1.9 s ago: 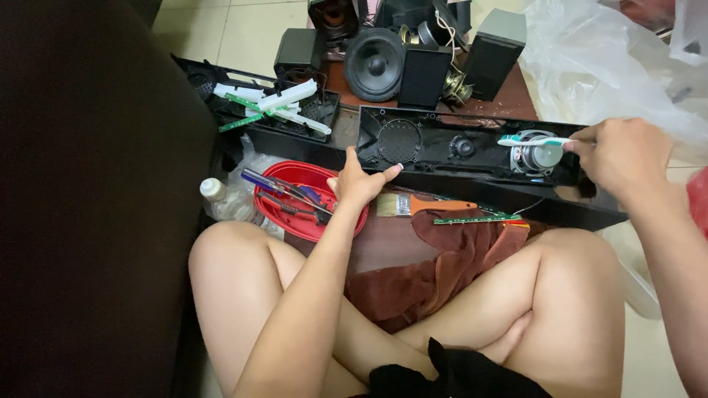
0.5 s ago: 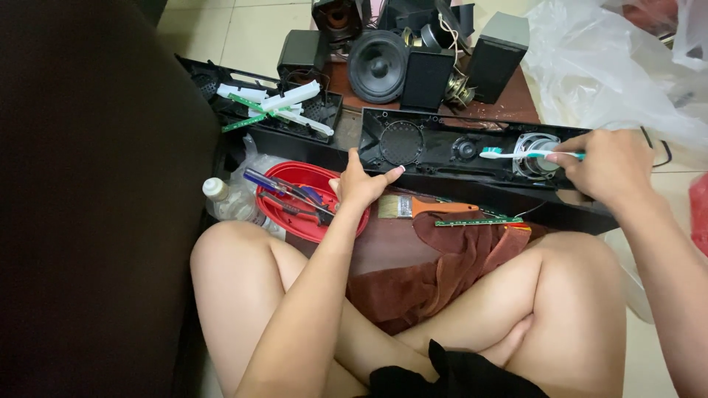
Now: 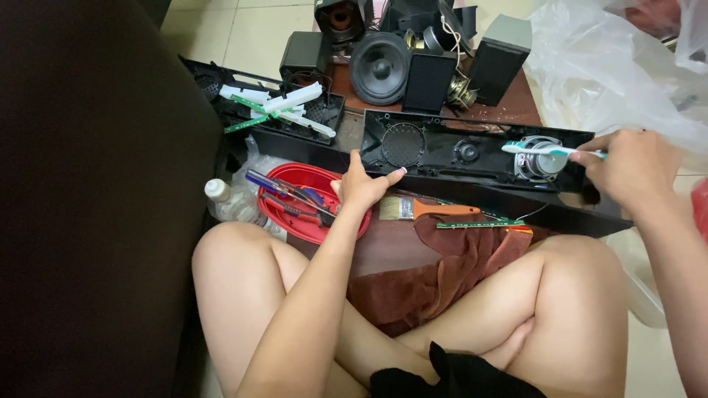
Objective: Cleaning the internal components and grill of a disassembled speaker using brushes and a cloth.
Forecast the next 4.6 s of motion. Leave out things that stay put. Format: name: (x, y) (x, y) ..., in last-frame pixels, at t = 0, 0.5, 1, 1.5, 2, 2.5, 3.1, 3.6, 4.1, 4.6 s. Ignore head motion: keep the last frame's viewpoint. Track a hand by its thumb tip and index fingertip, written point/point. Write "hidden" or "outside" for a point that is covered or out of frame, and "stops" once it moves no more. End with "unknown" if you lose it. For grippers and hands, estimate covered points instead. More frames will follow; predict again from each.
white and teal toothbrush: (552, 150) (541, 149) (532, 161) (550, 156) (557, 135) (458, 139) (540, 149) (463, 136) (505, 123) (513, 121)
right hand: (581, 157)/(590, 152) (571, 154)/(579, 150) (559, 169)/(563, 162) (579, 165)/(591, 162) (582, 156)/(583, 142) (477, 168)/(473, 150) (554, 181)/(555, 167) (480, 162)/(475, 151) (526, 134)/(532, 128) (533, 115)/(536, 135)

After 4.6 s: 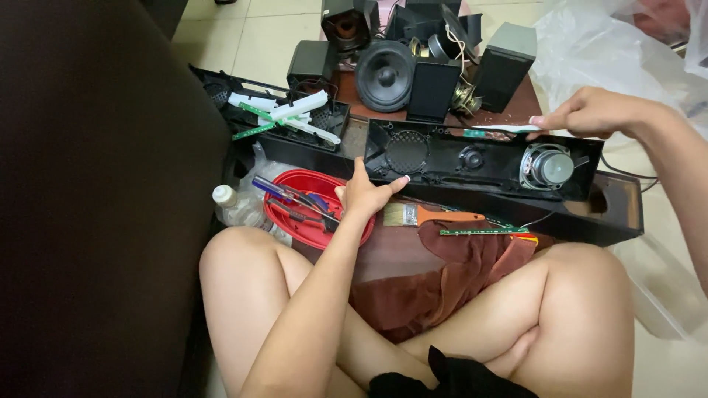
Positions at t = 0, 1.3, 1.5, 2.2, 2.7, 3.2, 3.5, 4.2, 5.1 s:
white and teal toothbrush: (515, 129) (500, 123) (547, 125) (517, 168) (512, 173) (529, 169) (508, 160) (519, 159) (497, 157)
right hand: (535, 123)/(539, 143) (516, 116)/(549, 133) (568, 119)/(602, 135) (545, 186)/(537, 206) (532, 193)/(530, 202) (551, 191)/(557, 191) (532, 177)/(537, 178) (540, 178)/(548, 180) (520, 174)/(521, 180)

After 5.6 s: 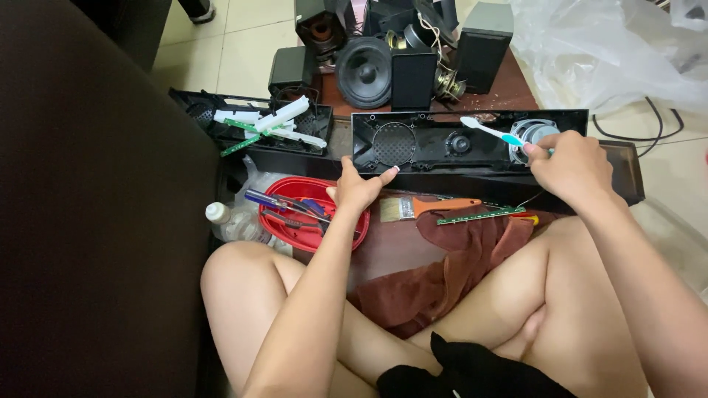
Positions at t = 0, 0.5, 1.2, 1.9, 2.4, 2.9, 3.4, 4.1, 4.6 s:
white and teal toothbrush: (506, 137) (531, 139) (528, 140) (477, 170) (512, 162) (528, 163) (477, 191) (475, 198) (531, 193)
right hand: (532, 152)/(539, 154) (556, 155)/(560, 159) (552, 159)/(558, 168) (499, 173)/(512, 176) (528, 160)/(551, 163) (548, 163)/(574, 180) (495, 207)/(496, 221) (491, 213)/(489, 225) (557, 210)/(558, 214)

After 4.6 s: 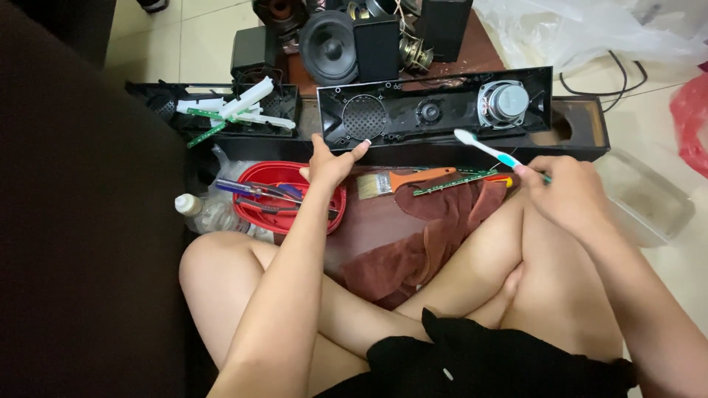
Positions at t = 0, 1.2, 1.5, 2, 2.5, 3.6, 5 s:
white and teal toothbrush: (501, 157) (450, 145) (439, 142) (439, 147) (440, 143) (436, 141) (431, 137)
right hand: (526, 172)/(528, 176) (469, 168)/(467, 169) (459, 161)/(458, 154) (461, 162)/(449, 149) (460, 161)/(450, 148) (466, 157)/(457, 146) (459, 149)/(451, 137)

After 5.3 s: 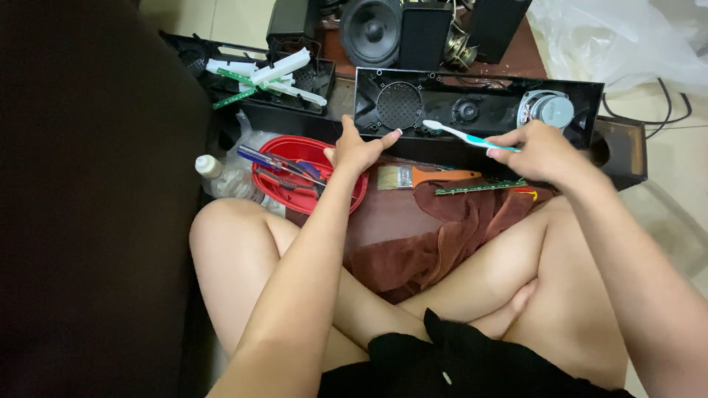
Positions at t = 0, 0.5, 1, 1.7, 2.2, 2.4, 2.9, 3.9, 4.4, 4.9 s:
white and teal toothbrush: (470, 138) (467, 136) (470, 137) (474, 137) (464, 137) (470, 136) (466, 125) (468, 133) (482, 140) (485, 159)
right hand: (495, 157)/(490, 145) (495, 154)/(490, 143) (497, 155)/(492, 145) (498, 156)/(491, 143) (488, 157)/(480, 143) (496, 153)/(491, 141) (491, 126)/(490, 124) (473, 151)/(472, 129) (492, 142)/(487, 142) (492, 167)/(493, 156)

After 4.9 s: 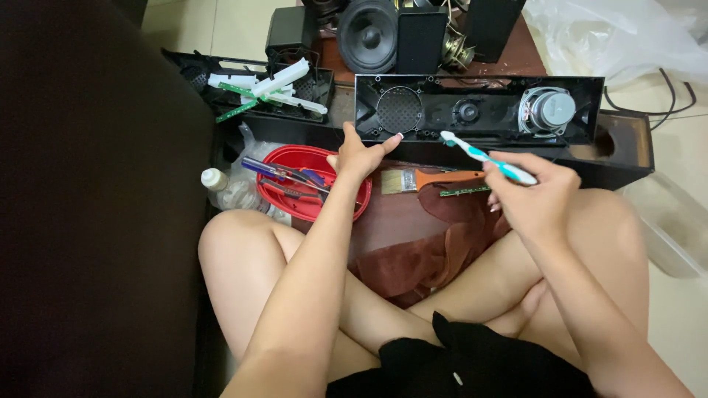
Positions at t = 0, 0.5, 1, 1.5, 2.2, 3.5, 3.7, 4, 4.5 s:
white and teal toothbrush: (487, 159) (461, 152) (492, 151) (516, 150) (563, 135) outside (693, 229) (674, 212) (674, 212)
brown cloth: (444, 245) (444, 245) (444, 245) (444, 245) (444, 245) (444, 245) (444, 245) (446, 244) (423, 212)
left hand: (399, 134)/(353, 122) (393, 135)/(352, 120) (391, 136)/(358, 126) stops
right hand: (495, 167)/(495, 157) (474, 156)/(469, 146) (511, 154)/(508, 146) (535, 155)/(533, 145) (581, 137)/(580, 133) outside (702, 217)/outside (499, 211)/(507, 217) (476, 133)/(480, 129)

